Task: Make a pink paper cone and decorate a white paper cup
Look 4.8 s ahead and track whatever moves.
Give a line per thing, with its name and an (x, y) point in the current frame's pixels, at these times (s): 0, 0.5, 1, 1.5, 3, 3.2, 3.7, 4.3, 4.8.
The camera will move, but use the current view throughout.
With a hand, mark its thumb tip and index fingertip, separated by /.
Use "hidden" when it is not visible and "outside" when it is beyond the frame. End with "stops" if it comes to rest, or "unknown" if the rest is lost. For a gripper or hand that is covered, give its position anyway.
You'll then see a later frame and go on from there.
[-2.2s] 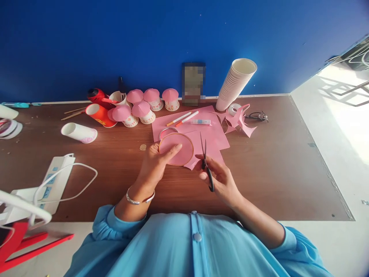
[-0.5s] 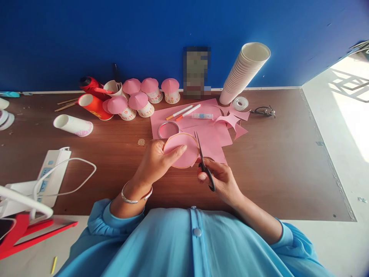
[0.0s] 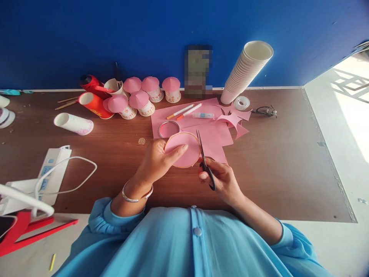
pink paper circle: (183, 150) (182, 150) (180, 149) (178, 147) (176, 146) (176, 147) (178, 149) stops
left hand: (189, 146)/(182, 156) (189, 144)/(185, 150) (188, 143)/(184, 147) (187, 142)/(182, 148) (182, 140)/(178, 145) (182, 141)/(178, 145) (185, 145)/(180, 149) (187, 146)/(184, 150) (188, 146)/(183, 152)
right hand: (195, 174)/(198, 174) (195, 174)/(194, 170) (196, 176)/(191, 166) stops

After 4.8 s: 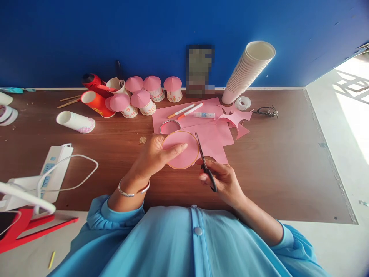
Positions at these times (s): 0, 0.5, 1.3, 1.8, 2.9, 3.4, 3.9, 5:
left hand: (189, 145)/(184, 151) (187, 145)/(184, 147) (184, 142)/(181, 143) (184, 142)/(181, 143) (184, 143)/(180, 145) (187, 145)/(184, 145) stops
right hand: (195, 177)/(191, 166) (196, 178)/(191, 167) (195, 180)/(193, 172) (194, 180)/(201, 178) (195, 181)/(191, 169) (194, 180)/(196, 175) stops

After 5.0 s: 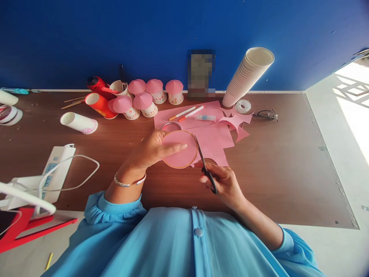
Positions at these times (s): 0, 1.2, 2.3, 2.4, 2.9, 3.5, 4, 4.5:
left hand: (189, 146)/(185, 146) (184, 143)/(180, 144) (188, 148)/(184, 149) (189, 150)/(182, 153) (188, 152)/(179, 152) (188, 152)/(178, 154) (189, 150)/(184, 150) (189, 148)/(183, 149)
right hand: (195, 179)/(197, 176) (195, 181)/(201, 180) (196, 180)/(192, 166) stops

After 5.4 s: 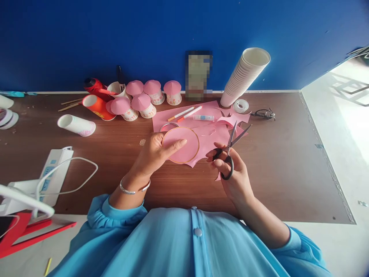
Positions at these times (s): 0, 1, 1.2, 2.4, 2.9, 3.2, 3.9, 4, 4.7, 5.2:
pink paper circle: (180, 145) (187, 146) (191, 144) (170, 136) (189, 154) (192, 149) (188, 148) (188, 148) (174, 138) (181, 142)
black-handled scissors: (228, 149) (215, 142) (218, 141) (208, 144) (212, 146) (216, 144) (211, 145) (211, 146) (211, 156) (204, 165)
left hand: (187, 140)/(183, 143) (196, 154)/(192, 150) (198, 156)/(192, 152) (170, 137)/(168, 137) (178, 149)/(184, 147) (181, 144)/(187, 147) (190, 149)/(190, 148) (190, 150)/(190, 147) (175, 139)/(173, 142) (181, 142)/(179, 146)
right hand: (213, 159)/(215, 145) (201, 154)/(204, 145) (204, 150)/(207, 143) (199, 152)/(201, 144) (199, 155)/(202, 147) (200, 154)/(206, 143) (196, 156)/(202, 146) (196, 156)/(202, 146) (204, 166)/(205, 155) (196, 176)/(194, 167)

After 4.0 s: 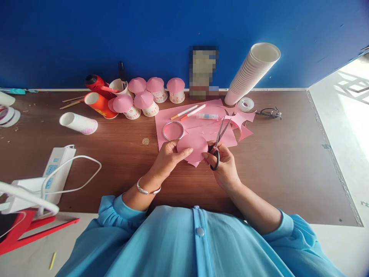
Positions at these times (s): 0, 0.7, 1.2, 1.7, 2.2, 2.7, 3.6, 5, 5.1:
pink paper circle: (193, 148) (179, 137) (186, 141) (187, 144) stops
black-handled scissors: (216, 145) (215, 155) (208, 165) (207, 164) (208, 165) (208, 164) (208, 164) (209, 166) (209, 166)
left hand: (195, 150)/(194, 146) (180, 138)/(176, 142) (186, 142)/(183, 145) (188, 146)/(180, 150) (188, 145)/(181, 149) (188, 144)/(183, 148) (188, 143)/(184, 147) (189, 144)/(182, 149) (189, 144)/(182, 149)
right hand: (201, 156)/(207, 146) (209, 166)/(209, 154) (201, 176)/(198, 166) (200, 175)/(198, 169) (202, 173)/(199, 167) (202, 172)/(199, 166) (204, 171)/(200, 164) (203, 176)/(199, 168) (203, 176)/(199, 169)

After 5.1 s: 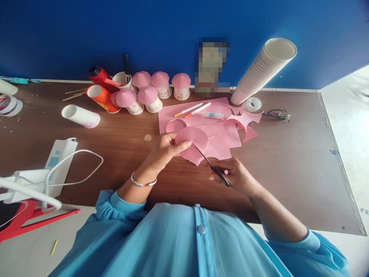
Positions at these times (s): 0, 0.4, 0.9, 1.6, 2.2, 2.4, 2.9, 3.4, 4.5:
pink paper circle: (192, 143) (192, 143) (191, 142) (184, 136) (155, 131) (158, 131) (161, 132) (161, 131) (176, 139)
black-handled scissors: (213, 167) (213, 167) (212, 166) (215, 158) (198, 175) (192, 176) (189, 172) stops
left hand: (193, 142)/(185, 148) (193, 143)/(187, 147) (193, 143)/(187, 146) (185, 137)/(185, 133) (157, 130)/(154, 129) (159, 131)/(156, 131) (163, 132)/(160, 131) (162, 131)/(158, 131) (178, 140)/(178, 134)
right hand: (206, 177)/(202, 169) (206, 176)/(201, 169) (205, 175)/(203, 170) (217, 163)/(218, 160) (209, 174)/(202, 170) (202, 173)/(198, 174) (199, 182)/(193, 170) (232, 133)/(225, 137) (196, 148)/(195, 142)

